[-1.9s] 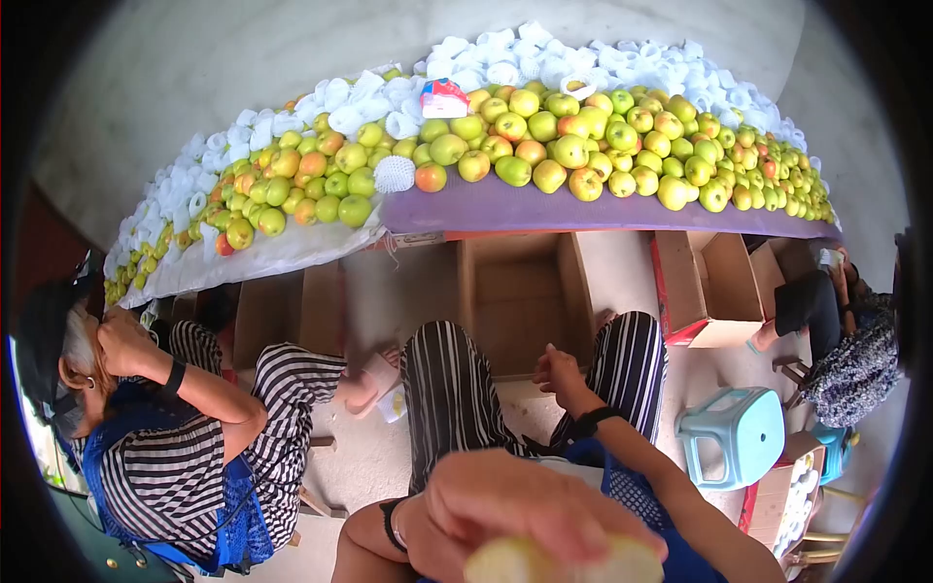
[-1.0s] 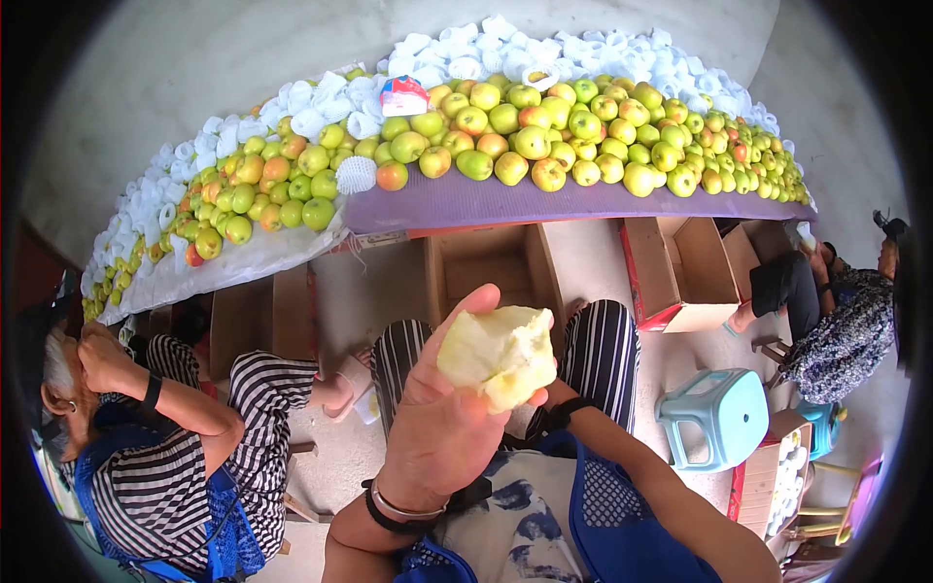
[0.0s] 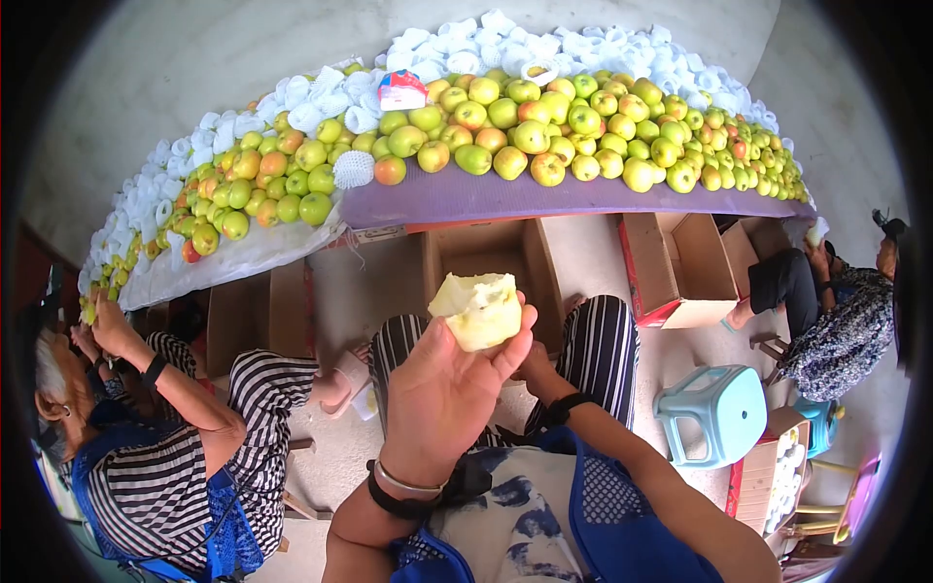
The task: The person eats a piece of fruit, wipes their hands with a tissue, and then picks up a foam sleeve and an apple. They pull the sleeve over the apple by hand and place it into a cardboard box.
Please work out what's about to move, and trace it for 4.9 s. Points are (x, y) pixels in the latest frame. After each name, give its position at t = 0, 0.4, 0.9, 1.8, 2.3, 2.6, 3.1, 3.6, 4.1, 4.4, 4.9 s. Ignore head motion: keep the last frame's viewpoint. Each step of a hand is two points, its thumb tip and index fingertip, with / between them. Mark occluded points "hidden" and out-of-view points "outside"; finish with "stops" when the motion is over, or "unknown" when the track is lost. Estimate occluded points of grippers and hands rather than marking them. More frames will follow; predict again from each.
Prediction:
partly eaten apple: (478, 309) (476, 291) (488, 296) (489, 323) (504, 344) (565, 522) (563, 538) (560, 555) (556, 573) (461, 401) (465, 331)
left hand: (439, 317)/(485, 281) (432, 305)/(480, 274) (472, 338)/(475, 264) (513, 354)/(466, 289) (523, 382)/(480, 302) (536, 547)/(541, 463) outside/(566, 572) outside outside/(454, 557) (471, 486)/(425, 338) (481, 371)/(433, 295)

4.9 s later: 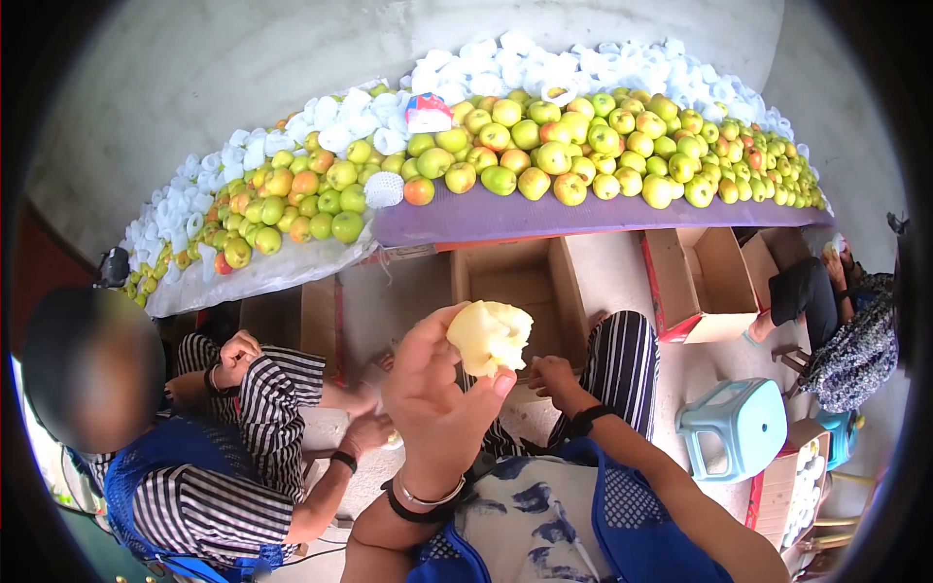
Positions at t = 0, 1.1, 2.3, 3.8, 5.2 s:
partly eaten apple: (490, 337) (494, 315) (623, 555) (497, 326) (526, 357)
left hand: (504, 373)/(463, 305) (492, 345)/(476, 282) outside (459, 335)/(479, 289) (501, 339)/(519, 339)
right hand: (534, 358)/(532, 369) (534, 358)/(532, 369) (532, 360)/(532, 372) (531, 358)/(531, 371) (543, 334)/(527, 348)

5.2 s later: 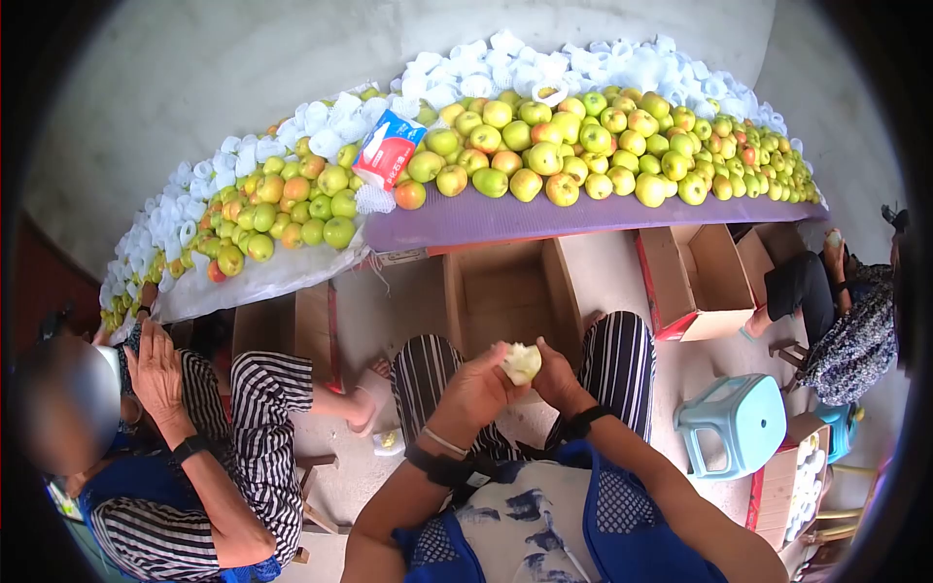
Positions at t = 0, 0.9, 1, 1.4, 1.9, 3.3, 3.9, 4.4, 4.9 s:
partly eaten apple: (520, 363) (514, 360) (518, 365) (511, 370) (508, 368) (563, 396) (564, 400) (567, 403) (569, 406)
left hand: (495, 345)/(513, 345) (497, 353)/(506, 350) (498, 356)/(506, 354) (494, 359)/(504, 358) (492, 357)/(503, 358) (541, 389)/(565, 378) (546, 392)/(565, 380) stops
right hand: (538, 338)/(522, 352) (548, 332)/(505, 352) (541, 335)/(499, 356) (530, 357)/(497, 367) (526, 357)/(505, 362) (523, 362)/(530, 370) stops

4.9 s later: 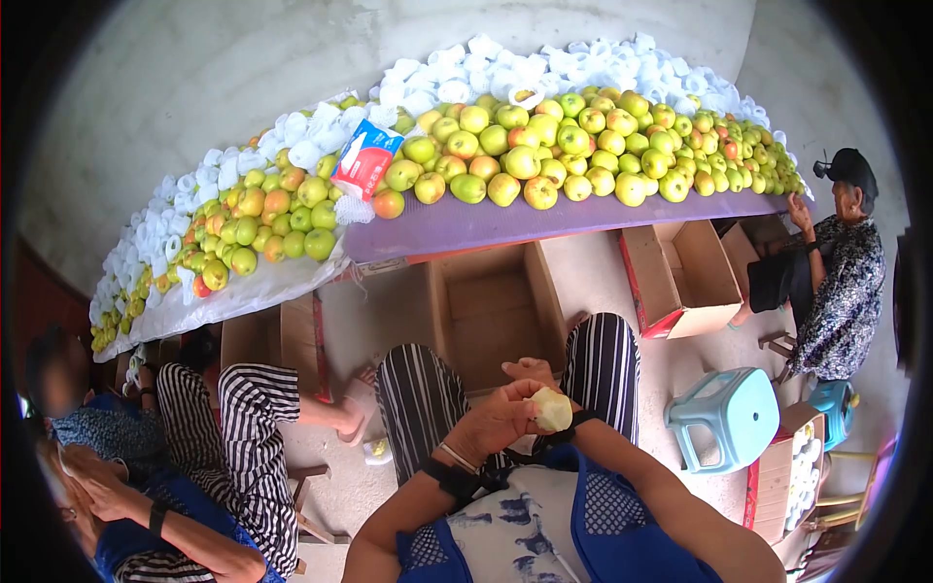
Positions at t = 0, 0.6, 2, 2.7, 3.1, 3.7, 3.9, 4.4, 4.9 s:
partly eaten apple: (551, 411) (533, 385) (499, 328) (477, 313) (509, 355) (534, 343) (545, 356) (611, 581) (596, 582)
left hand: (532, 403)/(549, 390) (509, 376)/(529, 369) (448, 382)/(466, 283) (411, 323)/(471, 292) (531, 407)/(459, 316) (465, 360)/(526, 321) (494, 390)/(525, 314) outside/(656, 552) outside

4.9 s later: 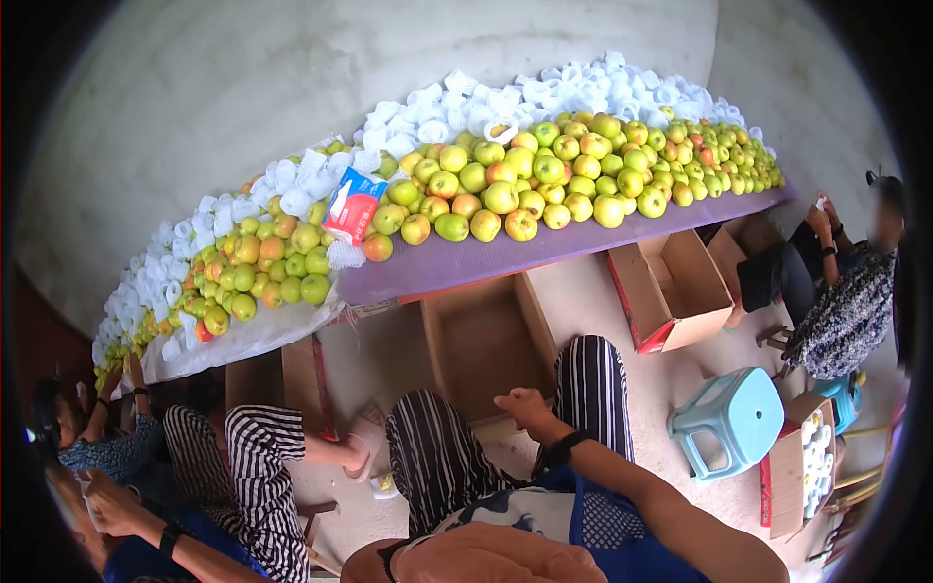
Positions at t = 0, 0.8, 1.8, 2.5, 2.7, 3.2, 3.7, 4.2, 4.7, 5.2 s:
partly eaten apple: (553, 574) (531, 576) (549, 564) (541, 544) (543, 542) (548, 525) (484, 330) (490, 340) (501, 349) (511, 353)
left hand: outside outside/(562, 564) outside/(580, 514) outside/(576, 496) (443, 582)/(576, 496) (466, 554)/(574, 459) (457, 351)/(468, 311) (465, 367)/(467, 313) (474, 370)/(475, 319) (476, 363)/(507, 327)
right hand: (496, 398)/(508, 409) (495, 397)/(508, 408) (496, 398)/(508, 409) (494, 398)/(501, 406) (494, 398)/(505, 409) (493, 397)/(501, 408) (494, 398)/(504, 407) (493, 396)/(504, 407) (495, 396)/(505, 406) (491, 389)/(494, 395)

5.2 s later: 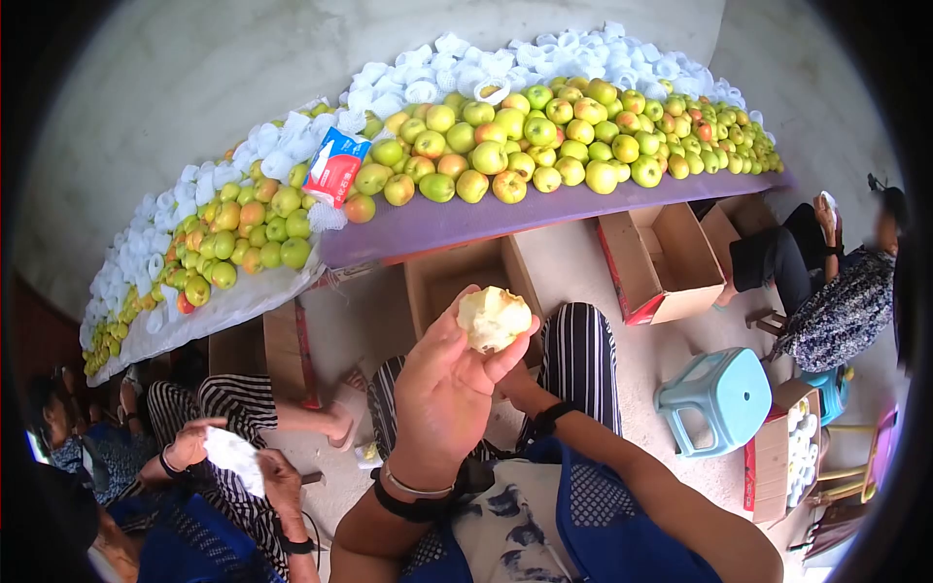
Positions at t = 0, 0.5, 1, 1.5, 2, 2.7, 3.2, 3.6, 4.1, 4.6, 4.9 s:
partly eaten apple: (494, 319) (515, 322) (531, 370) (554, 441) (583, 543) (507, 349) (476, 351) (481, 381) (546, 386) (555, 372) (519, 353)
left hand: (456, 330)/(491, 290) (499, 353)/(498, 293) outside outside outside/(564, 507) (493, 395)/(482, 301) (465, 384)/(459, 322) (468, 410)/(466, 352) (530, 398)/(546, 356) (540, 385)/(557, 346) (503, 363)/(508, 328)
right hand: (476, 355)/(478, 362) (478, 361)/(485, 371) (477, 364)/(492, 377) (478, 367)/(491, 377) (479, 365)/(493, 378) (476, 364)/(484, 374) (482, 370)/(486, 374) stops

